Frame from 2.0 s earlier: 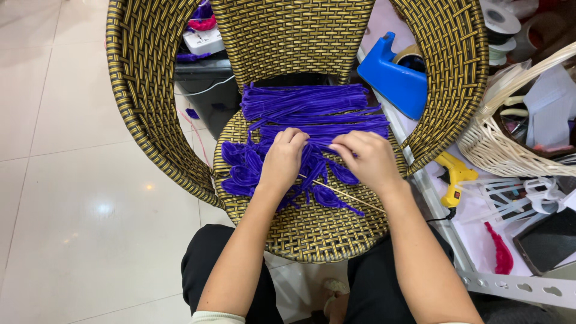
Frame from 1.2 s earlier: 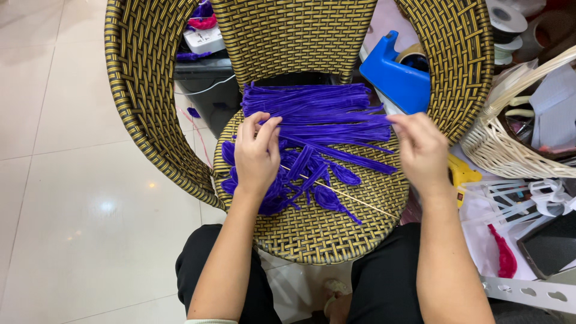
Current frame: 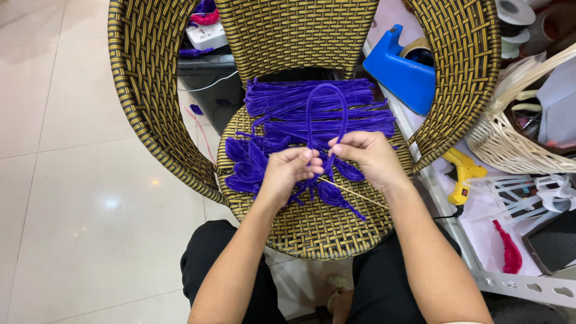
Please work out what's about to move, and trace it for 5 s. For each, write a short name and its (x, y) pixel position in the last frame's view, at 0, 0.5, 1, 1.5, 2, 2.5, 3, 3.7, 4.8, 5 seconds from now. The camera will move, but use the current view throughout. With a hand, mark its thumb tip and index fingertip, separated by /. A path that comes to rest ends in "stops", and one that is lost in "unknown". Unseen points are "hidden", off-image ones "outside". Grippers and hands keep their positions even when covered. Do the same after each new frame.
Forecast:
purple pipe cleaner: (326, 87) (320, 100) (330, 127) (348, 151) (346, 150) (324, 145) (319, 150) (320, 151) (326, 156) (326, 157)
left hand: (311, 151)/(318, 150) (322, 163)/(329, 163) (325, 166)/(331, 166) (332, 180)/(338, 177) (324, 179)/(330, 179) (305, 156)/(310, 154) (318, 158)/(321, 156) (325, 170)/(327, 159) (321, 166)/(322, 157) (320, 166)/(321, 160)
right hand: (332, 146)/(331, 139) (321, 157)/(322, 150) (321, 154)/(322, 150) (367, 118)/(365, 120) (365, 118)/(359, 115) (346, 142)/(333, 137) (319, 158)/(321, 133) (317, 160)/(319, 154) (326, 145)/(322, 140) (324, 149)/(319, 140)

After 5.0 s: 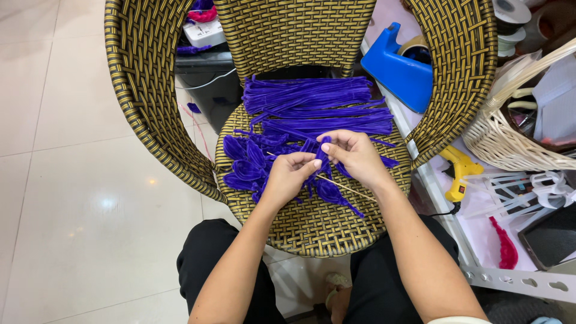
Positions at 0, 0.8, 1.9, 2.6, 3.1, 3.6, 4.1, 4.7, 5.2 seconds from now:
purple pipe cleaner: (324, 155) (336, 141) hidden hidden hidden hidden hidden hidden hidden
purple pipe cleaner: hidden hidden hidden hidden hidden hidden (321, 145) (299, 133) (321, 142)
left hand: (318, 164)/(319, 158) (292, 145)/(297, 141) (311, 168)/(306, 162) (307, 157)/(307, 155) (307, 158)/(309, 154) (307, 160)/(309, 151) (308, 144)/(310, 141) (310, 151)/(314, 146) (306, 141)/(306, 138)
right hand: (323, 146)/(318, 137) (348, 130)/(348, 123) (335, 142)/(334, 137) (341, 158)/(340, 156) (340, 161)/(342, 160) (349, 153)/(343, 148) (337, 151)/(332, 146) (327, 159)/(328, 155) (344, 148)/(338, 145)

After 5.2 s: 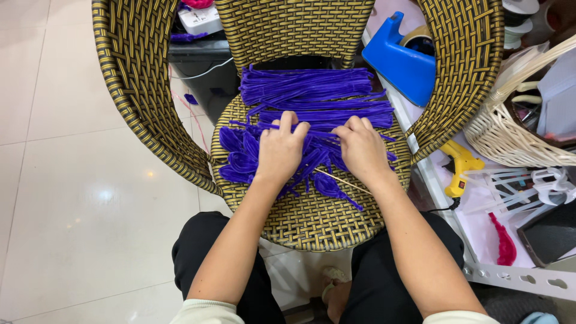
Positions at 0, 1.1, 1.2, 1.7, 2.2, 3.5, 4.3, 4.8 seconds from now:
purple pipe cleaner: (320, 134) (319, 80) (318, 82) (317, 92) (335, 128) (304, 133) (356, 119) (359, 148)
left hand: (305, 132)/(304, 129) (310, 144)/(321, 146) (313, 145)/(322, 148) (320, 154)/(328, 161) (326, 163)/(329, 171) (278, 126)/(273, 112) (302, 145)/(295, 136) (309, 139)/(310, 135)
right hand: (343, 140)/(337, 137) (322, 134)/(323, 132) (322, 134)/(324, 132) (317, 136)/(322, 136) (332, 124)/(336, 124) (330, 150)/(328, 140) (356, 138)/(358, 134) (355, 154)/(361, 148)

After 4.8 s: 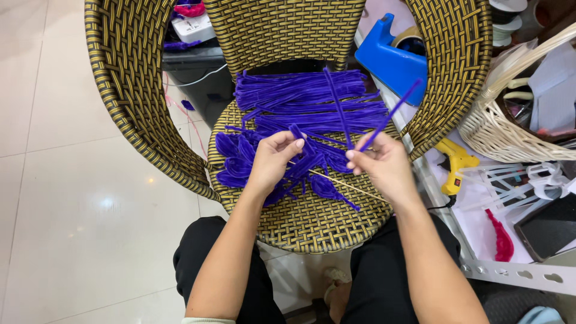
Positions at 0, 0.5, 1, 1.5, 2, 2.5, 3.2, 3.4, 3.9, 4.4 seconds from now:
purple pipe cleaner: (298, 136) (300, 138) (301, 145) (291, 141) (311, 160) (313, 165) (318, 162) hidden hidden hidden
purple pipe cleaner: (353, 150) (326, 151) (323, 154) (325, 154) (320, 154) (322, 151) (328, 150) (324, 150) (286, 142) (289, 146)
folded purple pipe cleaner: hidden hidden hidden hidden hidden hidden hidden hidden (306, 165) (313, 143)
left hand: (304, 142)/(305, 138) (304, 141)/(304, 141) (292, 145)/(294, 130) (282, 132)/(284, 125) (309, 151)/(320, 146) (307, 160)/(319, 152) (314, 162)/(324, 158) (317, 161)/(320, 164) (284, 143)/(292, 143) (294, 150)/(297, 145)
right hand: (349, 156)/(355, 149) (317, 158)/(315, 153) (316, 164)/(313, 162) (316, 161)/(314, 155) (314, 155)/(315, 149) (316, 145)/(317, 139) (320, 144)/(319, 146) (314, 147)/(313, 153) (319, 159)/(311, 155) (313, 159)/(313, 150)

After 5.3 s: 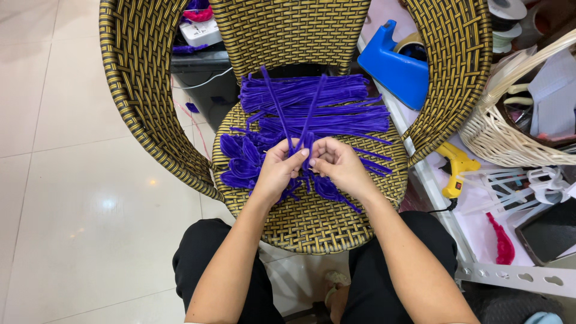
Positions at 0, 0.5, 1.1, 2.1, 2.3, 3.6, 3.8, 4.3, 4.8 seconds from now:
purple pipe cleaner: (294, 151) (295, 150) (285, 143) (304, 146) (306, 146) (296, 143) (294, 139) (297, 131) (275, 128)
left hand: (309, 150)/(310, 146) (305, 147)/(307, 144) (292, 139)/(298, 137) (298, 147)/(305, 132) (304, 145)/(313, 135) (297, 141)/(298, 139) (292, 134)/(294, 133) (305, 128)/(314, 139) (280, 128)/(289, 137)
right hand: (311, 163)/(308, 151) (320, 146)/(319, 144) (318, 154)/(315, 153) (311, 153)/(307, 152) (312, 159)/(311, 149) (301, 162)/(292, 158) (297, 160)/(286, 159) (301, 144)/(298, 154) (309, 157)/(305, 149)

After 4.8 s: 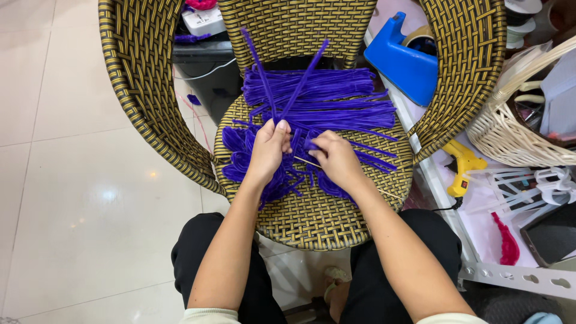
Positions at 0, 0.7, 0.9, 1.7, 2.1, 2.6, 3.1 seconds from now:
purple pipe cleaner: (277, 121) (283, 121) (272, 117) (279, 120) (296, 125) (305, 131) (306, 132)
folded purple pipe cleaner: (311, 142) (321, 135) (299, 142) (303, 142) (312, 119) (315, 129) (311, 134)
left hand: (283, 121)/(292, 131) (300, 126)/(301, 125) (288, 121)/(290, 121) (297, 123)/(296, 126) (299, 129)/(305, 123) (308, 137)/(304, 118) (312, 136)/(323, 128)
right hand: (311, 151)/(308, 143) (313, 139)/(315, 141) (310, 145)/(313, 145) (298, 166)/(294, 156) (312, 140)/(307, 137) (319, 134)/(312, 128) (312, 142)/(320, 127)

